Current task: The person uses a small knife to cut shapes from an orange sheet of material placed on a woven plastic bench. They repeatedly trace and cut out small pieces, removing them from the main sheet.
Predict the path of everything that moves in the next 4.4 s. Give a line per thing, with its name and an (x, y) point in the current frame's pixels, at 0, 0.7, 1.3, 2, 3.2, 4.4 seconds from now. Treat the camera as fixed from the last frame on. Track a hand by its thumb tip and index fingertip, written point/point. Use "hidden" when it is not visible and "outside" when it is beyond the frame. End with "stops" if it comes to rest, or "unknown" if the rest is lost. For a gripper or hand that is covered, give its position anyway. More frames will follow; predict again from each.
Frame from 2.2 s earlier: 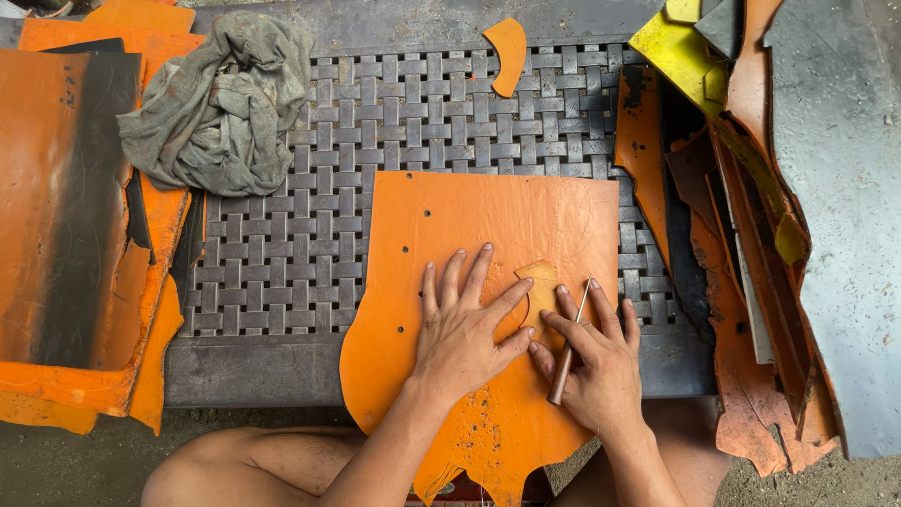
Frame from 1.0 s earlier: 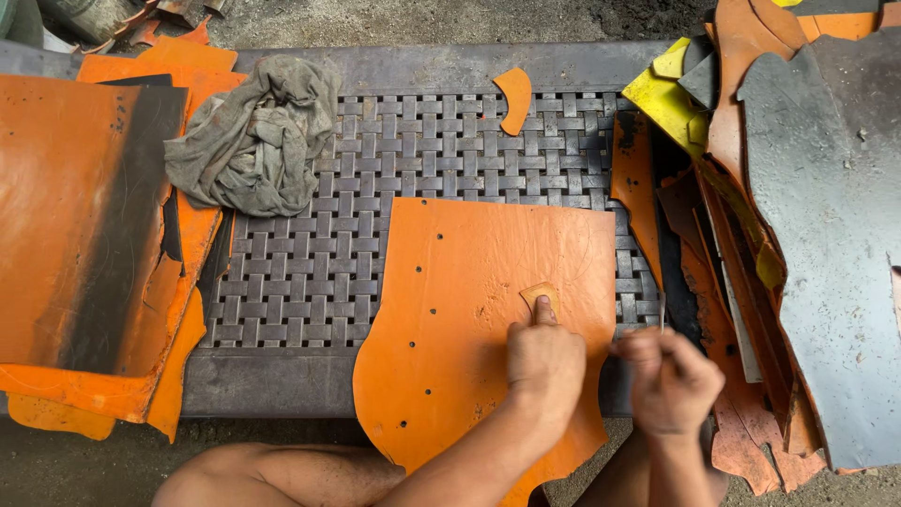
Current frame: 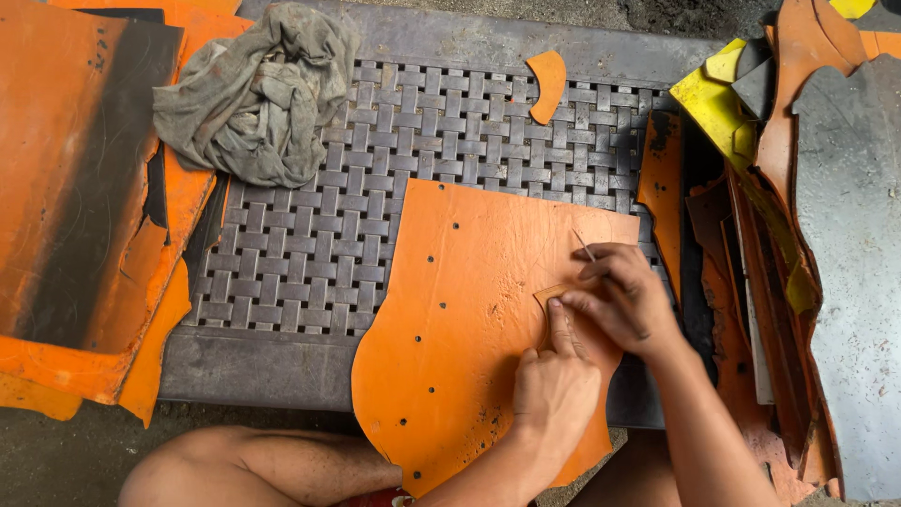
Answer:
wooden-handled awl knife: (614, 289) (609, 300) (608, 300) (605, 300) (630, 391) (686, 423)
small curved tan template piece: (556, 307) (555, 319) (554, 319) (555, 309) (576, 327) (559, 320)
left hand: (569, 377)/(557, 376) (554, 367)/(534, 347) (552, 366)/(532, 348) (535, 341)/(539, 309) (571, 353)/(564, 315) (550, 343)/(543, 335)
right hand: (569, 294)/(586, 277) (559, 302)/(581, 287) (559, 302)/(581, 287) (559, 302)/(581, 287) (595, 370)/(631, 358) (669, 366)/(657, 362)

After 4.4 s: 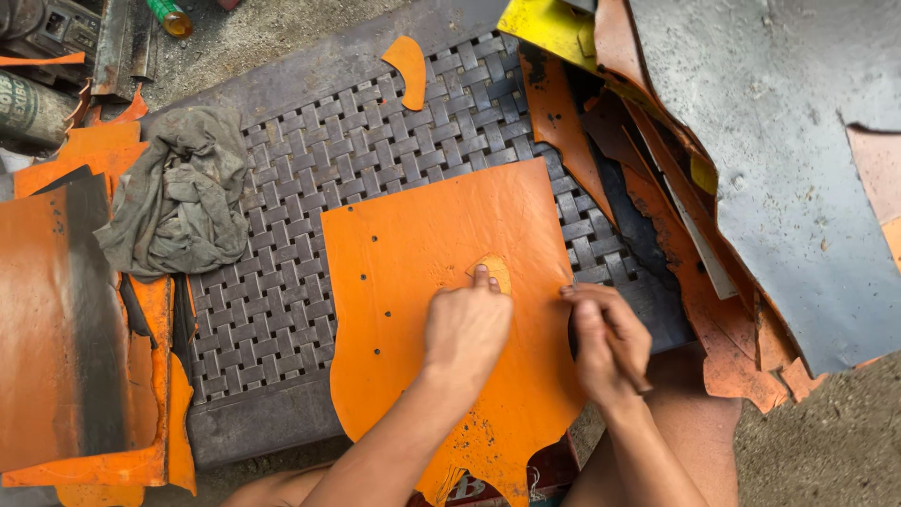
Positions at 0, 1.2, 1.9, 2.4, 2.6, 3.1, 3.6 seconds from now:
wooden-handled awl knife: (612, 348) (422, 280) (471, 204) (539, 150) (605, 271) (599, 372) (619, 386)
small curved tan template piece: (496, 283) (489, 305) (485, 291) (483, 291) (491, 273) (466, 358) (471, 347)
left hand: (490, 308)/(487, 302) (523, 307)/(513, 305) (512, 314)/(502, 284) (512, 303)/(498, 281) (510, 332)/(503, 326) (450, 394)/(438, 368) (470, 382)/(465, 341)
right hand: (580, 297)/(574, 296) (421, 294)/(442, 282) (434, 221)/(467, 240) (494, 179)/(522, 191) (569, 249)/(571, 239) (569, 342)/(574, 340) (584, 351)/(582, 335)

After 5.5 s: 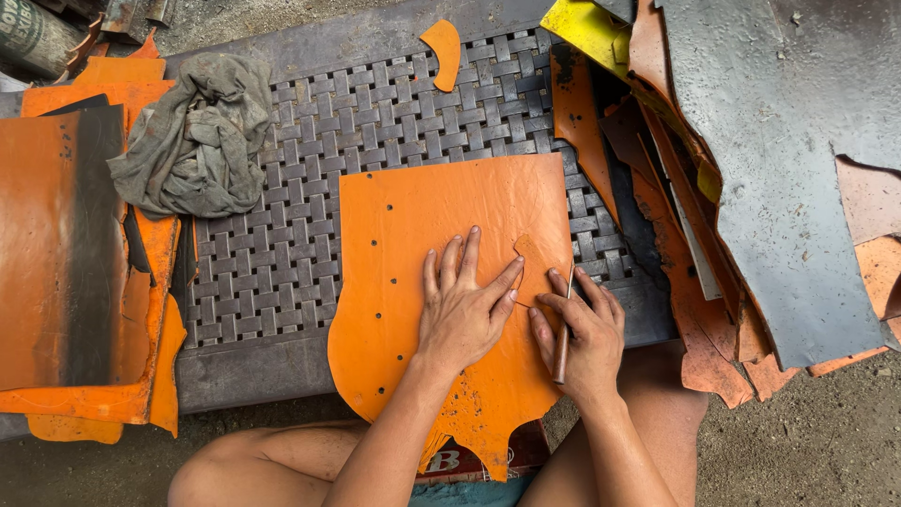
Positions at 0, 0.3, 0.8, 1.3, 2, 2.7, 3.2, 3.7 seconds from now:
wooden-handled awl knife: (565, 331) (565, 333) (566, 332) (565, 332) (560, 334) (621, 294) (604, 234) (584, 314)
left hand: (513, 293)/(521, 264) (499, 292)/(519, 262) (495, 295)/(519, 262) (497, 294)/(521, 263) (502, 293)/(520, 260) (513, 293)/(525, 261) (508, 294)/(530, 261) (518, 293)/(526, 266)
right hand: (530, 313)/(541, 300) (532, 314)/(543, 301) (530, 316)/(542, 303) (530, 316)/(542, 303) (532, 315)/(539, 299) (586, 257)/(575, 258) (574, 207)/(561, 233) (562, 279)/(572, 304)

